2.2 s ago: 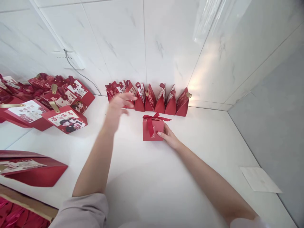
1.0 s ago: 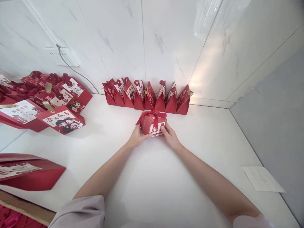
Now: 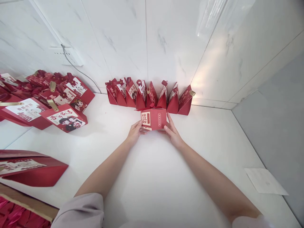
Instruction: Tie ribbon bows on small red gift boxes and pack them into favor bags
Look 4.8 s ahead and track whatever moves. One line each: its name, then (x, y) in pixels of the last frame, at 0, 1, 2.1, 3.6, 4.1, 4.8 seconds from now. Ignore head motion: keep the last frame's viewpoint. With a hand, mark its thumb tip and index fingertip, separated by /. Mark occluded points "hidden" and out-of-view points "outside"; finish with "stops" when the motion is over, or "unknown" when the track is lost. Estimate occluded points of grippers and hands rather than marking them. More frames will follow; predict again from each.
small red gift box with ribbon bow: (153, 120) (148, 120) (150, 121) (151, 124) (152, 123) (148, 132)
left hand: (142, 121)/(148, 121) (136, 116)/(153, 124) (136, 117)/(154, 127) (141, 124)/(141, 116) (150, 134)/(146, 115) (133, 116)/(142, 116)
right hand: (165, 126)/(168, 113) (161, 134)/(161, 116) (162, 130)/(161, 116) (163, 130)/(164, 117) (162, 131)/(162, 123) (167, 123)/(165, 130)

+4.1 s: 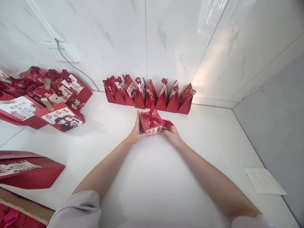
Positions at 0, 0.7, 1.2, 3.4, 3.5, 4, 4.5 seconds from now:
small red gift box with ribbon bow: (152, 123) (147, 132) (147, 132) (145, 146) (145, 148) (147, 152) (146, 152)
left hand: (149, 134)/(145, 114) (132, 116)/(140, 115) (139, 120)/(141, 114) unknown
right hand: (162, 130)/(161, 123) (167, 122)/(164, 130) (164, 124)/(161, 124) (173, 166)/(175, 171) (176, 171)/(178, 175) (158, 149)/(158, 148) (157, 147)/(159, 152)

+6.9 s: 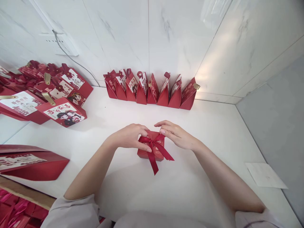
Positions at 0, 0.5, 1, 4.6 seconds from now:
small red gift box with ribbon bow: (151, 146) (153, 144) (154, 153) hidden
left hand: (153, 151)/(141, 145) (140, 157)/(147, 120) (160, 151)/(152, 126) unknown
right hand: (161, 130)/(160, 139) (171, 145)/(161, 132) (172, 142)/(170, 146) (175, 115)/(177, 111)

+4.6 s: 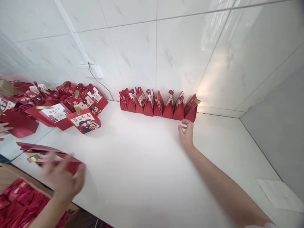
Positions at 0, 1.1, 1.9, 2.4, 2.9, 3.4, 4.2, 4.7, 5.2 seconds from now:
red favor bag with gold lettering and gold handle: (191, 110) (197, 107) (192, 104) stops
red favor bag with white illustrated flap and window: (179, 108) (179, 108) (180, 104) (181, 112) (164, 126) (163, 127) (158, 122) (160, 128) (159, 123)
right hand: (180, 126)/(182, 122) (193, 113)/(204, 112) (175, 110)/(184, 107) (181, 119)/(189, 113) (175, 127)/(170, 121) (171, 130)/(170, 122) (177, 126)/(169, 125) (177, 126)/(169, 125) (181, 125)/(174, 124)

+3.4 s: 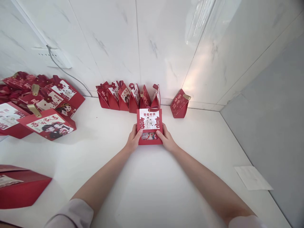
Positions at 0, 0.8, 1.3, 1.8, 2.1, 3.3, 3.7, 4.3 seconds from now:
red favor bag with white illustrated flap and window: (150, 127) (144, 122) (146, 128) (146, 123) (149, 132) (152, 142) (151, 141) (149, 141)
left hand: (142, 129)/(142, 123) (135, 127)/(137, 120) (136, 133)/(135, 123) unknown
right hand: (158, 130)/(157, 121) (164, 126)/(156, 124) (164, 126)/(156, 124) (168, 124)/(161, 123) (162, 130)/(162, 124) (154, 125)/(149, 127) (156, 125)/(151, 127) (152, 133)/(154, 133)

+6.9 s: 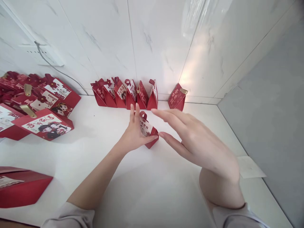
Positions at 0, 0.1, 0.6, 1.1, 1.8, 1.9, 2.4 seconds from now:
red favor bag with white illustrated flap and window: (149, 131) (148, 130) (144, 124) (143, 126) (141, 120) (141, 120) (144, 117)
left hand: (156, 138)/(139, 105) (154, 137)/(138, 106) (140, 123)/(139, 112) (137, 119)/(143, 118) (134, 115)/(143, 115) (134, 115)/(142, 115) (133, 117)/(139, 112)
right hand: (165, 133)/(154, 114) (163, 135)/(158, 124) (151, 130)/(154, 133) (150, 130)/(154, 135) (153, 123)/(148, 114) (152, 122)/(148, 113) (156, 126)/(151, 121)

